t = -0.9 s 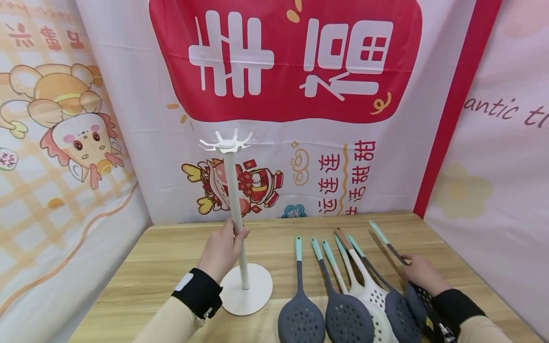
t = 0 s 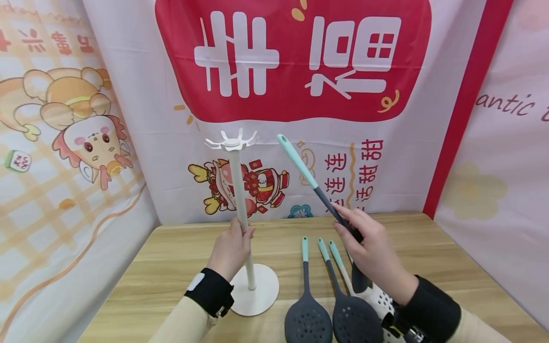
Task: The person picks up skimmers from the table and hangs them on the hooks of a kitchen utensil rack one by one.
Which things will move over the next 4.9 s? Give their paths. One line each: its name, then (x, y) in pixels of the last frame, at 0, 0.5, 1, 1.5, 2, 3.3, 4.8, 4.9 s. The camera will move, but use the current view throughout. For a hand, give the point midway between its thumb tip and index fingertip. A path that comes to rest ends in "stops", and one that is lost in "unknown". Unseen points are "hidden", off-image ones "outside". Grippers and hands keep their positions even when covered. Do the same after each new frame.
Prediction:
dark gray skimmer with mint handle: (335, 212) (318, 208) (311, 206) (311, 205) (308, 207) (293, 215) (265, 213) (264, 213)
right hand: (330, 216) (313, 211) (308, 210) (308, 211) (306, 213) (291, 224) (261, 230) (260, 230)

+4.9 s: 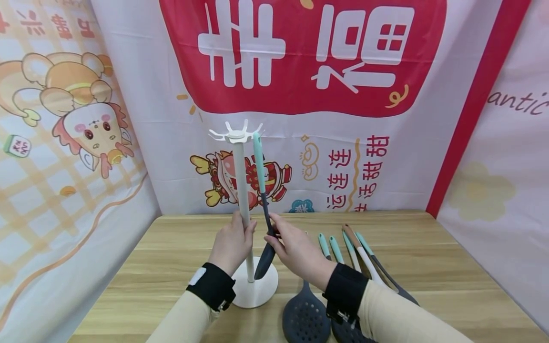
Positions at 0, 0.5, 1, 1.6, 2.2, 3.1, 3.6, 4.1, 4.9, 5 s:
white utensil rack with hooks: (245, 215) (245, 216) (244, 215) (244, 214) (244, 214) (244, 215) (244, 216) (252, 215) (256, 214) (257, 215)
white skimmer with wooden handle: (371, 267) (371, 267) hidden hidden (371, 267) (371, 264) (372, 263) (369, 256) (365, 242) (363, 240)
left hand: (247, 222) (248, 222) (248, 222) (247, 222) (247, 221) (248, 222) (248, 221) (255, 222) stops
right hand: (262, 226) (275, 217) (314, 216) (332, 228) (355, 255) (362, 257) (363, 249) (358, 242) (353, 226) (351, 223)

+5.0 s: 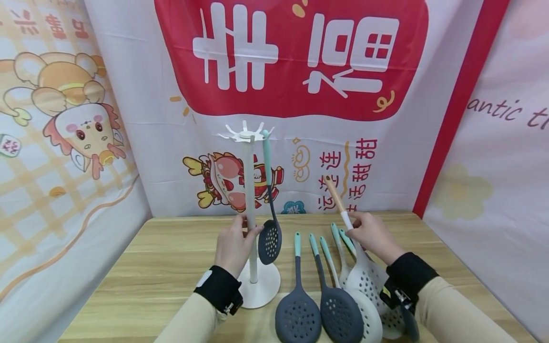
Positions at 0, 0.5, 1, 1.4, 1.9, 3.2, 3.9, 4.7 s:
white skimmer with wooden handle: (353, 238) (348, 227) (346, 219) (346, 214) (335, 204) (312, 213) (303, 212) (290, 206)
right hand: (342, 223) (339, 213) (337, 207) (337, 202) (324, 194) (301, 201) (293, 205) (282, 210)

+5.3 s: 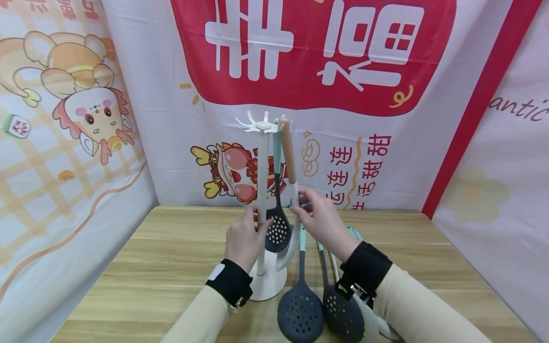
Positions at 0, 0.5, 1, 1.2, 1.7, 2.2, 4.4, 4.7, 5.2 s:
dark gray skimmer with mint handle: (386, 280) (386, 280) (386, 280) (386, 280) (386, 280) (386, 280) (399, 270) (396, 257) (387, 236)
right hand: (288, 200) (284, 199) (285, 200) (288, 201) (328, 212) (355, 240) (385, 257) (381, 244) (369, 225)

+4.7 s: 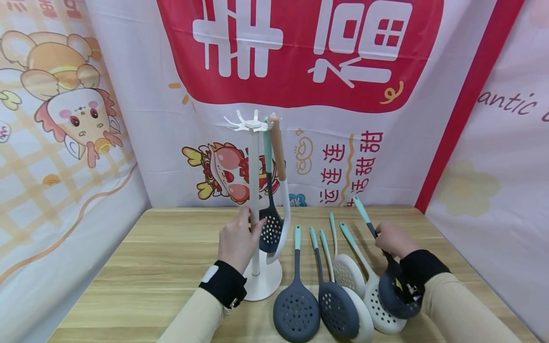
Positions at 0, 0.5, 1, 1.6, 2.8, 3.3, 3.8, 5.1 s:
dark gray skimmer with mint handle: (386, 253) (376, 233) (353, 214) (324, 194) (311, 206) (311, 208) (307, 212) (283, 206)
right hand: (374, 240) (362, 222) (340, 205) (315, 191) (301, 201) (300, 205) (296, 208) (278, 213)

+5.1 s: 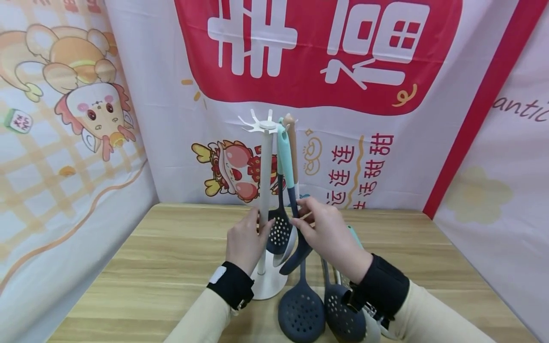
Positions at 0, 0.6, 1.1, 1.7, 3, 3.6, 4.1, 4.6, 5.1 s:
right hand: (289, 212) (282, 210) (283, 210) (282, 215) (340, 220) (359, 241) (364, 255) (364, 260) (363, 263)

